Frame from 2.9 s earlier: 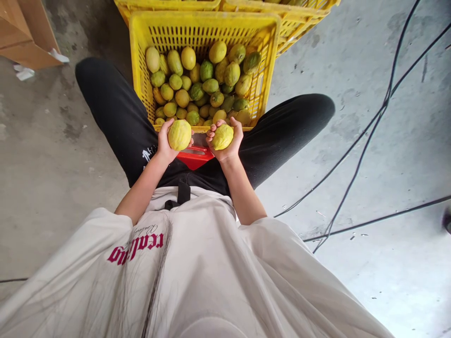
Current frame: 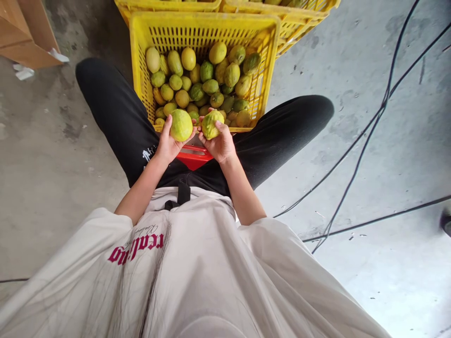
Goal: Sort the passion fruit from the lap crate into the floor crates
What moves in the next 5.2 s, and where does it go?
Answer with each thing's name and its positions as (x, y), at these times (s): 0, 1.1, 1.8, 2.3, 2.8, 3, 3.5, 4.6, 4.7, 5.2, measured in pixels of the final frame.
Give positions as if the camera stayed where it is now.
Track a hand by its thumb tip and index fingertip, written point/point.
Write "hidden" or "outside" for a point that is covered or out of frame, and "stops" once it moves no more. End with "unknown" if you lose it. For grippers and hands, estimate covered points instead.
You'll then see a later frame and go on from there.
left hand: (168, 113)/(184, 113) (163, 113)/(175, 107) (170, 117)/(182, 112) (171, 117)/(183, 111) (172, 113)/(183, 108) (171, 114)/(178, 105) (171, 117)/(182, 114) (175, 72)/(167, 62) (180, 86)/(171, 80) (188, 138)/(190, 135)
right hand: (216, 113)/(209, 112) (222, 114)/(212, 113) (216, 113)/(210, 114) (218, 111)/(207, 115) (221, 109)/(208, 114) (217, 113)/(207, 110) (205, 118)/(204, 121) (201, 122)/(204, 121) (201, 122)/(204, 121) (201, 133)/(197, 133)

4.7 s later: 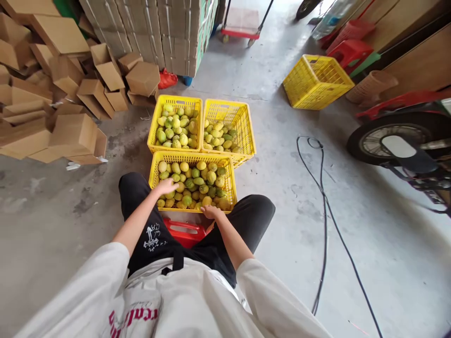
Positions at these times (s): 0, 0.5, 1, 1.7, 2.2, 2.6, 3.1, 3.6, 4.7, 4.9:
left hand: (181, 183)/(176, 180) (184, 217)/(186, 214) (184, 215)/(183, 210) (185, 215)/(186, 211) (187, 218)/(188, 214) stops
right hand: (195, 205)/(197, 204) (195, 213)/(192, 212) (193, 213)/(193, 210) (195, 214)/(195, 210) (198, 217)/(197, 214) stops

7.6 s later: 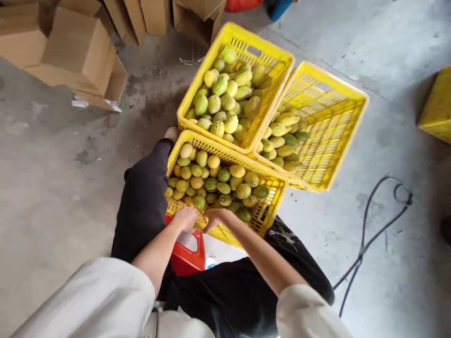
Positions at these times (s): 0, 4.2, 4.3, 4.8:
large green passion fruit: hidden hidden (229, 231) (237, 225)
left hand: (197, 230)/(198, 219) (217, 228)/(219, 201) (218, 235)/(220, 211) (206, 216)/(214, 196)

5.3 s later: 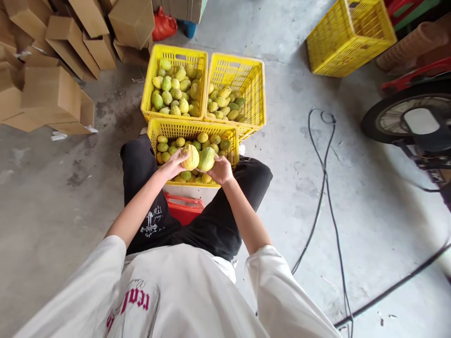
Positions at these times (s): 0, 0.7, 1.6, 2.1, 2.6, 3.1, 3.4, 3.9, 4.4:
large wrinkled yellow passion fruit: (190, 157) (191, 164) (186, 161) (190, 165) stops
large green passion fruit: (206, 160) (210, 169) (204, 164) stops
left hand: (190, 153)/(191, 149) (193, 162)/(192, 154) (182, 155)/(186, 151) (193, 156)/(188, 158) (189, 157)/(189, 156) (192, 156)/(194, 159) (186, 157)/(186, 154) (192, 158)/(193, 159) (185, 156)/(190, 156)
right hand: (214, 156)/(207, 150) (217, 165)/(209, 159) (212, 160)/(203, 157) (211, 158)/(204, 160) (210, 159)/(204, 159) (212, 157)/(205, 158) (212, 160)/(207, 158) (208, 159)/(204, 159) (211, 161)/(203, 159)

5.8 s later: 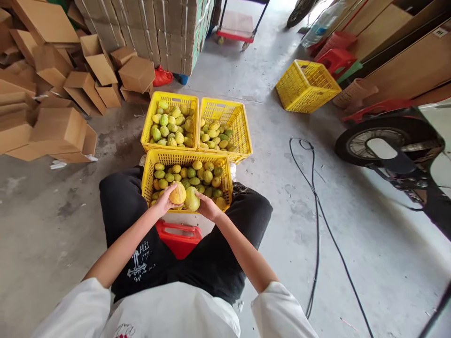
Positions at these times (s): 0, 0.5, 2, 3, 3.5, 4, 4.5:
large green passion fruit: (192, 198) (199, 194) (203, 194) (201, 193) (198, 193) (201, 192) (202, 192)
left hand: (177, 184)/(178, 186) (174, 185)/(181, 185) (172, 182)/(182, 184) (184, 183)/(179, 184) (177, 182)/(177, 180) (181, 184)/(183, 182) (186, 188)/(185, 185)
right hand: (194, 194)/(192, 193) (202, 185)/(199, 187) (204, 185)/(201, 187) (205, 185)/(198, 187) (202, 189)/(202, 186) (207, 188)/(201, 185) (202, 187)/(201, 184)

